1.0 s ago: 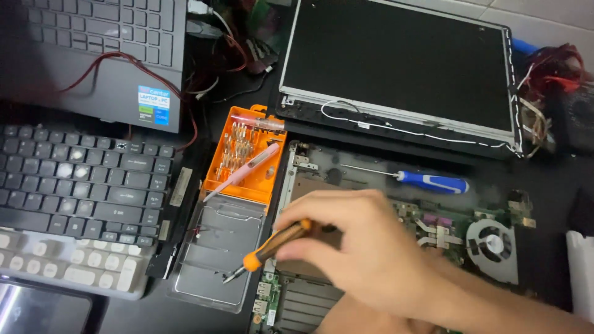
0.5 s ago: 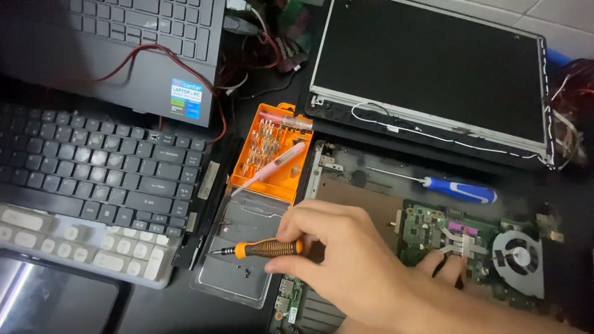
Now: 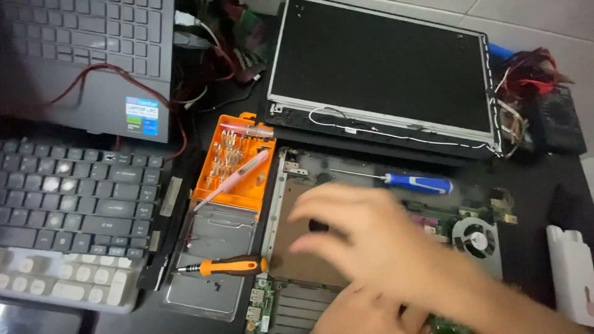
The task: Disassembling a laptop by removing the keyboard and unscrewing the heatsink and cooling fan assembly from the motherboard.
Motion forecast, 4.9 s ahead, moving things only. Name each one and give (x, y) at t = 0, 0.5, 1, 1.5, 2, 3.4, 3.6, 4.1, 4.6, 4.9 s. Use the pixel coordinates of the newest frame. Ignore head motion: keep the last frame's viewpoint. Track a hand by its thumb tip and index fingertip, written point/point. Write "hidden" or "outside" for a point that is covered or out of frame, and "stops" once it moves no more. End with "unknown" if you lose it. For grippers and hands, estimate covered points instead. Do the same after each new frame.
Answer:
blue and grey screwdriver: (397, 180) (403, 181) (516, 200) (499, 201) (503, 202) (485, 215) (480, 209) (495, 205) (494, 208) (498, 218)
left hand: (425, 309)/(425, 291) (450, 311)/(448, 279) (447, 318)/(453, 273) (446, 319)/(452, 275) stops
right hand: (298, 244)/(295, 221) (426, 196)/(415, 179) (537, 196)/(542, 183) (500, 193)/(513, 189) (501, 195)/(517, 191) (511, 212)/(493, 183) (472, 216)/(496, 197) (498, 202)/(492, 178) (489, 207)/(488, 151) (508, 225)/(491, 141)

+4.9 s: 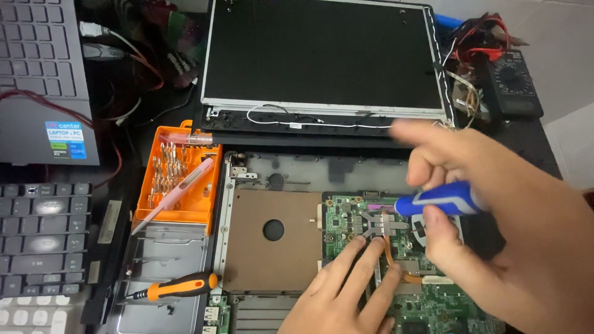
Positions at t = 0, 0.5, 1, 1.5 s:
blue and grey screwdriver: (420, 203) (420, 189) (419, 197) (413, 196)
right hand: (427, 209)/(403, 121) (427, 185)/(409, 104) (437, 190)/(413, 110) (426, 205)/(404, 116)

